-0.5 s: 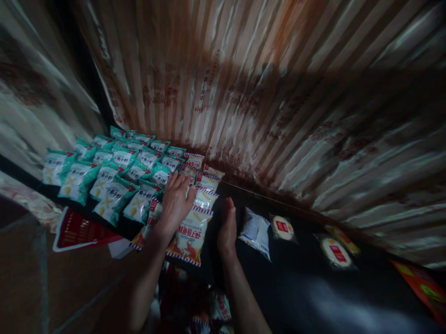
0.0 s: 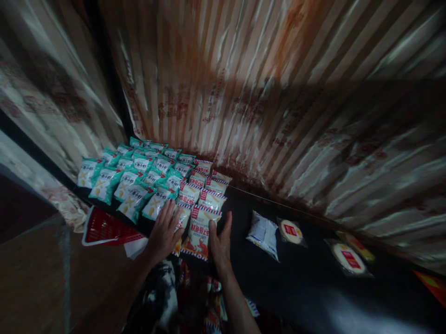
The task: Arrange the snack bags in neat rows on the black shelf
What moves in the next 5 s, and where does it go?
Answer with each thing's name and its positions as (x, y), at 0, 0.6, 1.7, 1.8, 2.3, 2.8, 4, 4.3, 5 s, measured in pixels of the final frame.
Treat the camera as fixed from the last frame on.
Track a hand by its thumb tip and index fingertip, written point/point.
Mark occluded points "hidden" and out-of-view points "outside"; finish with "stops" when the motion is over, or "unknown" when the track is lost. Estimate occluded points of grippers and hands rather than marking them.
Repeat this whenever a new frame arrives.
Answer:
left hand: (180, 226)/(182, 208) (179, 220)/(181, 204) (192, 228)/(195, 210) (191, 229)/(194, 210) (193, 231)/(196, 212) (194, 233)/(199, 215) (208, 329)/(223, 320) (196, 329)/(206, 315) (199, 332)/(206, 312)
right hand: (213, 221)/(230, 213) (212, 220)/(222, 213) (211, 220)/(220, 212) (212, 220)/(222, 212) (215, 217)/(223, 208) (217, 213)/(223, 205) (227, 281)/(225, 261) (221, 293)/(215, 273) (235, 316)/(243, 295)

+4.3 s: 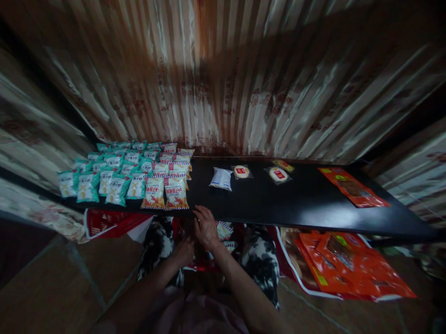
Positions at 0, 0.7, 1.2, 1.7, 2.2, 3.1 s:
left hand: (193, 252)/(199, 244) (196, 254)/(199, 243) (200, 254)/(197, 251) (202, 248)/(197, 245) (203, 245)/(201, 243) (196, 236)/(199, 239)
right hand: (197, 220)/(192, 212) (217, 236)/(221, 224) (206, 241)/(203, 240) (209, 235)/(206, 237) (211, 233)/(209, 234) (205, 255)/(205, 237)

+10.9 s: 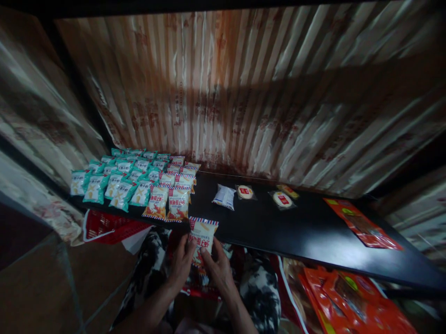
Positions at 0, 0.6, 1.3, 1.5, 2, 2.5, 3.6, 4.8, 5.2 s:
cream and red snack bag with striped edges: (201, 240) (202, 233) (199, 225) (197, 224) (198, 217) (198, 209) (197, 208) (207, 193) (210, 188)
left hand: (194, 239)/(194, 234) (195, 232)/(193, 229) (193, 227)/(189, 222) (191, 226)/(187, 221) (192, 219)/(190, 214) (193, 211)/(190, 207) (192, 211)/(190, 204) (203, 198)/(200, 193) (205, 193)/(202, 187)
right hand: (203, 246)/(205, 233) (202, 242)/(207, 228) (200, 231)/(203, 220) (199, 230)/(201, 219) (201, 223)/(205, 212) (203, 207)/(206, 198) (203, 205)/(210, 197) (209, 194)/(211, 190) (210, 190)/(215, 185)

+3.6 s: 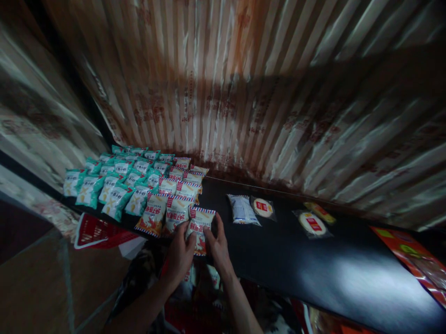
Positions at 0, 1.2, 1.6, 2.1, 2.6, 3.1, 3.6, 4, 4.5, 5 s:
cream and red snack bag with striped edges: (199, 228) (213, 209) (216, 201) (219, 198) (217, 191) (219, 184) (216, 183) (214, 182) stops
left hand: (193, 232)/(191, 222) (207, 215)/(205, 207) (210, 207)/(207, 198) (213, 219)/(212, 203) (214, 209)/(211, 196) (212, 205)/(212, 192) stops
right hand: (206, 226)/(216, 213) (215, 212)/(219, 204) (217, 205)/(224, 197) (219, 201)/(227, 199) (220, 195)/(223, 192) (222, 188)/(225, 183) (220, 185)/(222, 181) (215, 186)/(219, 180) stops

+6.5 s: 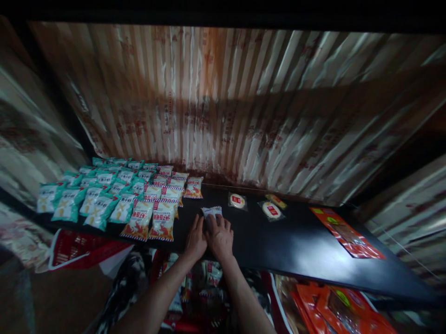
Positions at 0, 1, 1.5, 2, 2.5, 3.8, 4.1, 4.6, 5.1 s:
white-backed red and cream snack bag: (212, 218) (203, 266) (198, 279) (191, 262) (194, 267) (191, 258) (191, 259) (190, 262) (190, 264)
left hand: (202, 235)/(204, 218) (199, 283)/(200, 255) (196, 287)/(195, 260) (194, 265)/(192, 255) (193, 261)/(196, 257) (186, 247)/(190, 249) (188, 250)/(186, 249) (188, 254)/(188, 249) (185, 247)/(186, 250)
right hand: (211, 232)/(210, 216) (206, 289)/(197, 258) (205, 265)/(201, 252) (203, 267)/(202, 255) (202, 271)/(200, 260) (201, 264)/(200, 255) (202, 265)/(202, 256) (200, 263)/(199, 255) (197, 265)/(195, 256)

